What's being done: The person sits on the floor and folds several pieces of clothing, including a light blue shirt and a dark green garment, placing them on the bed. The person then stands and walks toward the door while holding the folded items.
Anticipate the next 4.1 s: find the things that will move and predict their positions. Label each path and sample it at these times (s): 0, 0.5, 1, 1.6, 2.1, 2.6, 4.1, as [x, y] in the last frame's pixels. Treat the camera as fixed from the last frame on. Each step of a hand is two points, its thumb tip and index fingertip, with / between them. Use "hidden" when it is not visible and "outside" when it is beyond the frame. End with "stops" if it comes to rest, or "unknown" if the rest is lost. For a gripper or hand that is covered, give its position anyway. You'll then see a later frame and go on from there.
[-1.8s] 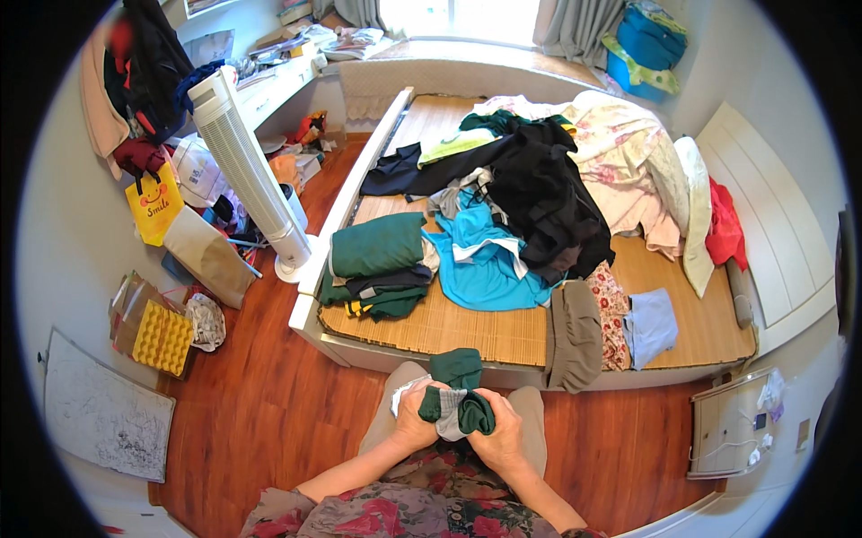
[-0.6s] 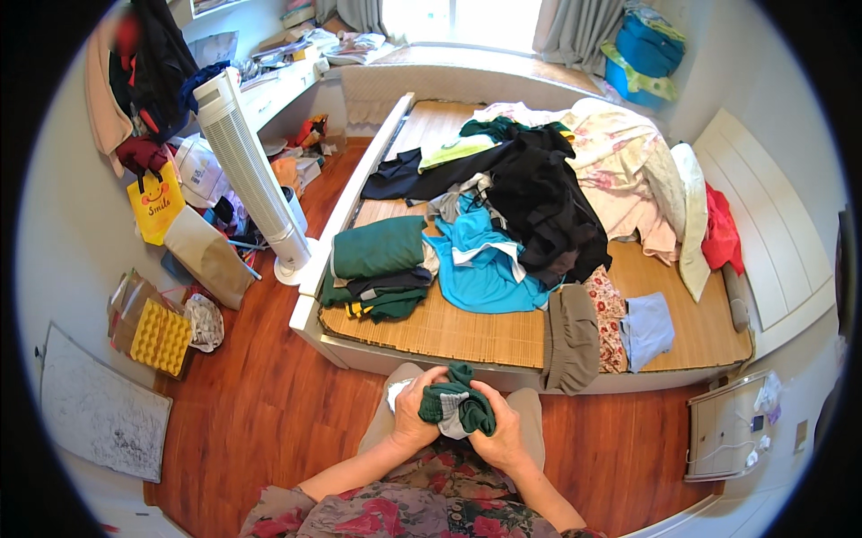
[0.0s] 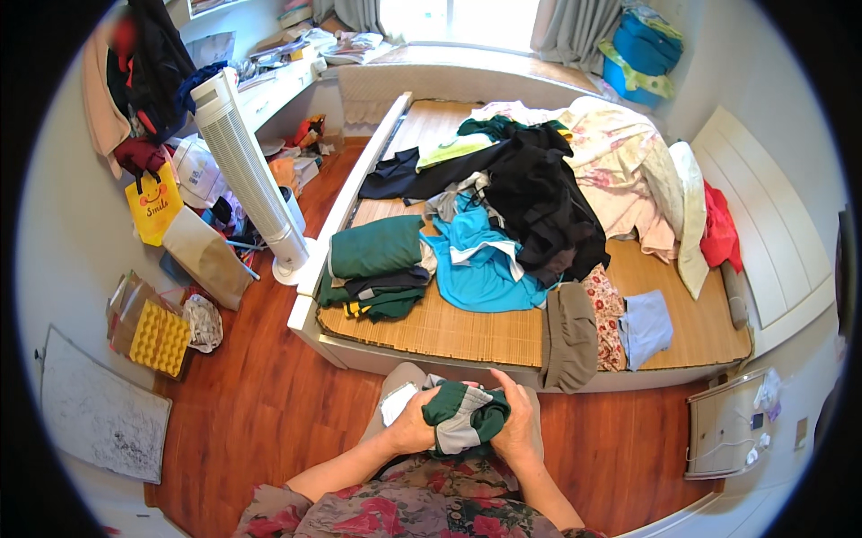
dark green garment with gray stripes: [461, 416] [454, 418] [459, 420] [455, 422] [443, 403] stops
left hand: [471, 431]/[474, 389] [454, 434]/[468, 392] [458, 419]/[462, 386] [442, 431]/[451, 402] [440, 413]/[449, 386] [441, 424]/[451, 382] [430, 421]/[425, 355]
right hand: [482, 406]/[495, 372] [475, 416]/[476, 382] [478, 423]/[478, 373] [473, 399]/[477, 383] [482, 413]/[490, 400] [499, 402]/[503, 413] [478, 379]/[476, 395]

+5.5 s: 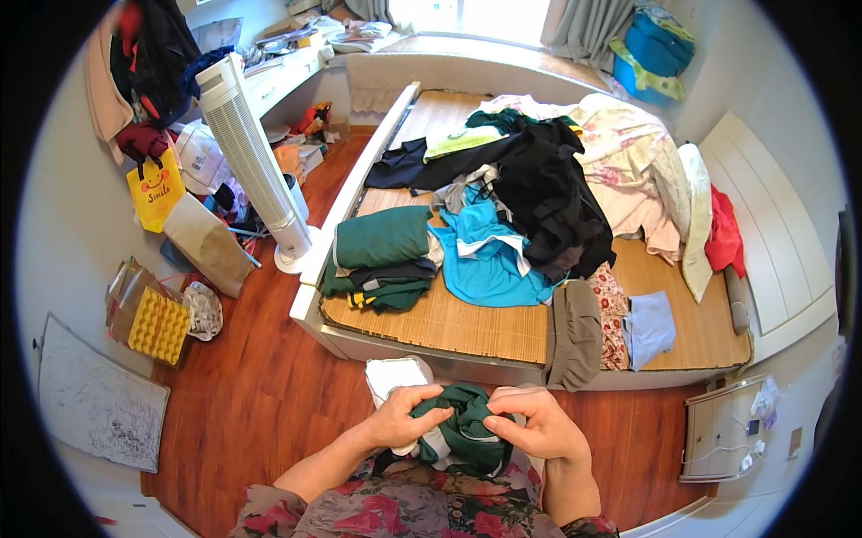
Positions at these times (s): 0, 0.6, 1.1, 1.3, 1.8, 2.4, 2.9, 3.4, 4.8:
dark green garment with gray stripes: [461, 425] [465, 404] [462, 418] [462, 412] [468, 400] [463, 412] [488, 416] [457, 400] [495, 415]
left hand: [448, 411]/[449, 406] [445, 396]/[446, 397] [454, 411]/[454, 406] [453, 400]/[452, 398] [439, 382]/[441, 388] [454, 398]/[451, 396] [449, 396]/[445, 395] [420, 373]/[415, 376] [458, 421]/[463, 402]
right hand: [486, 422]/[486, 420] [513, 365]/[518, 353] [482, 409]/[486, 396] [491, 419]/[488, 411] [533, 374]/[522, 376] [479, 407]/[481, 396] [572, 376]/[577, 368] [550, 381]/[555, 368] [559, 383]/[541, 364]

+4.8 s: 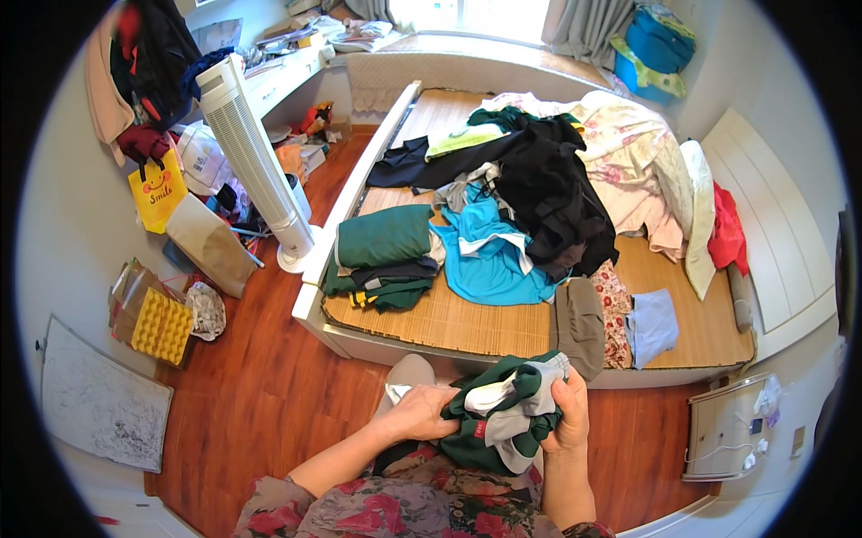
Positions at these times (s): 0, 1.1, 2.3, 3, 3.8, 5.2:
dark green garment with gray stripes: [496, 414] [471, 419] [461, 424] [464, 421] [466, 409] [475, 415]
left hand: [459, 420]/[464, 401] [466, 416]/[466, 395] [455, 385]/[452, 385] [435, 408]/[447, 376] [463, 423]/[467, 402] [466, 414]/[459, 396]
right hand: [559, 382]/[541, 362] [481, 422]/[480, 386] [466, 466]/[451, 428] [476, 414]/[467, 389] [482, 393]/[482, 376] [484, 405]/[480, 384]

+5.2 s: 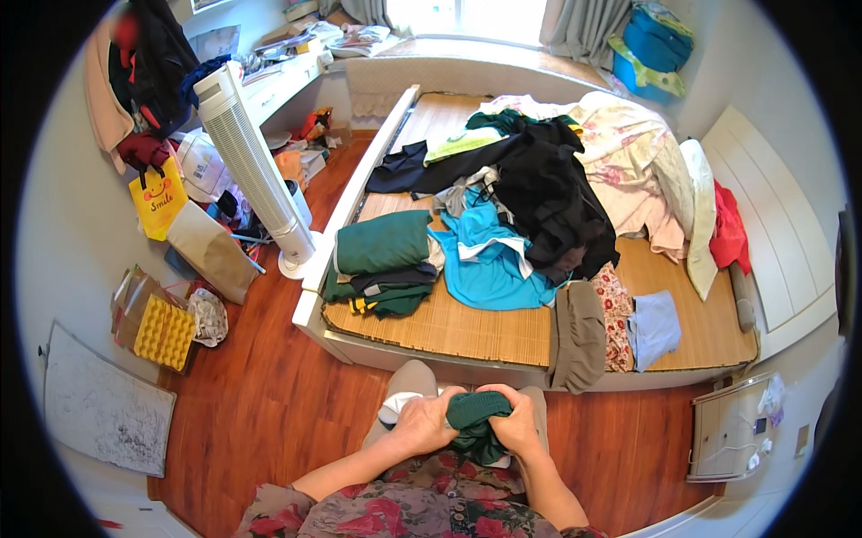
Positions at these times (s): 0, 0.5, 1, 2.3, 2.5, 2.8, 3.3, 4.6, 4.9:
dark green garment with gray stripes: [475, 421] [466, 429] [466, 420] [474, 411] [461, 419] [456, 411] [474, 411] stops
left hand: [465, 420]/[459, 402] [450, 414]/[453, 399] [469, 438]/[472, 419] [463, 432]/[465, 412] [450, 404]/[446, 393] [451, 404]/[442, 390] [480, 446]/[481, 400] [471, 448]/[480, 419] [459, 426]/[462, 404]
right hand: [484, 410]/[480, 390] [461, 442]/[459, 395] [476, 406]/[487, 379] [481, 407]/[492, 377] [465, 436]/[458, 392] [454, 437]/[458, 392] [490, 393]/[506, 374] [487, 398]/[501, 374] [474, 414]/[484, 385]

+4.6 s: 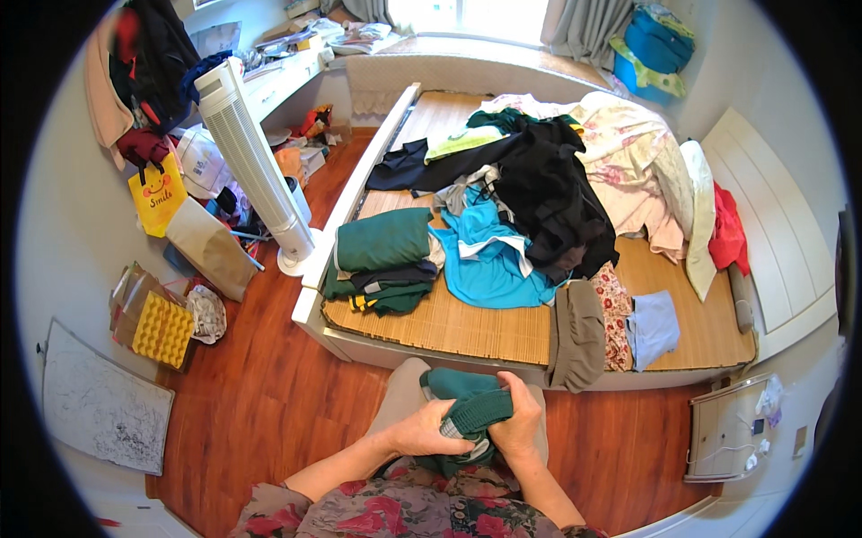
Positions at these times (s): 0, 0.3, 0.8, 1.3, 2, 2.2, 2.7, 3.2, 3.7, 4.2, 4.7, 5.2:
dark green garment with gray stripes: [470, 414] [470, 409] [452, 408] [465, 420] [457, 404] [460, 406] [471, 408] [465, 417] [456, 408] [472, 405] [455, 407] [475, 408]
left hand: [472, 446]/[480, 417] [459, 425]/[462, 402] [446, 397]/[443, 384] [475, 431]/[480, 405] [454, 405]/[449, 392] [458, 427]/[459, 412] [459, 428]/[462, 406] [461, 431]/[463, 406] [444, 414]/[442, 403] [470, 424]/[466, 405] [453, 407]/[446, 393] [469, 432]/[470, 403]
right hand: [486, 396]/[501, 372] [474, 412]/[484, 383] [454, 427]/[464, 392] [482, 401]/[499, 374] [459, 416]/[471, 383] [465, 409]/[478, 380] [474, 408]/[480, 382] [473, 410]/[478, 387] [460, 416]/[470, 393] [479, 402]/[491, 379] [459, 416]/[465, 389] [479, 403]/[493, 380]

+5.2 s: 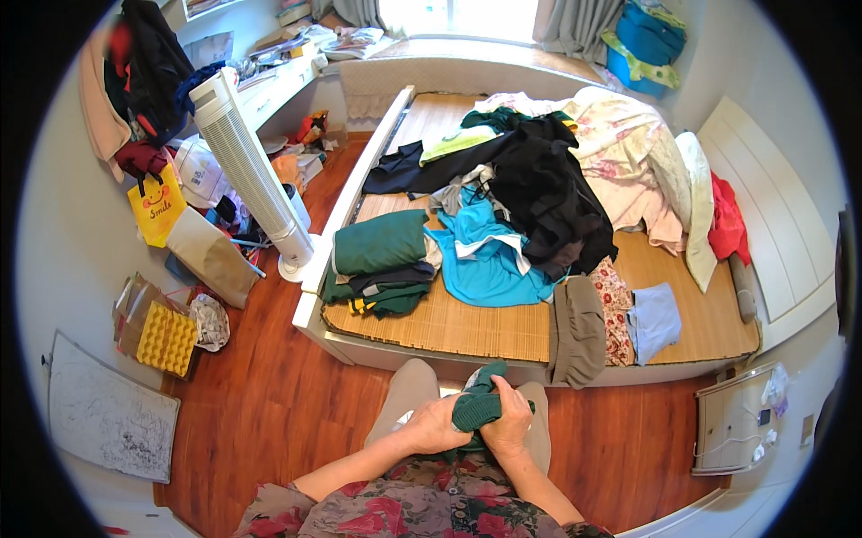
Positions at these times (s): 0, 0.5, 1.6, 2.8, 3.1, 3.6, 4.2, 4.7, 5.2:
dark green garment with gray stripes: [475, 406] [459, 411] [464, 413] [472, 408] [466, 404] [462, 410] [455, 423] [453, 423] [455, 412]
left hand: [470, 431]/[470, 401] [445, 419]/[440, 401] [470, 437]/[462, 420] [470, 433]/[459, 388] [458, 422]/[449, 402] [459, 428]/[460, 413] [453, 427]/[463, 407] [444, 424]/[458, 404] [440, 417]/[459, 394]
right hand: [479, 401]/[492, 378] [458, 425]/[458, 394] [476, 408]/[482, 384] [485, 403]/[493, 384] [479, 404]/[487, 385] [482, 397]/[485, 376] [480, 405]/[480, 368] [478, 410]/[485, 361] [485, 402]/[492, 380]

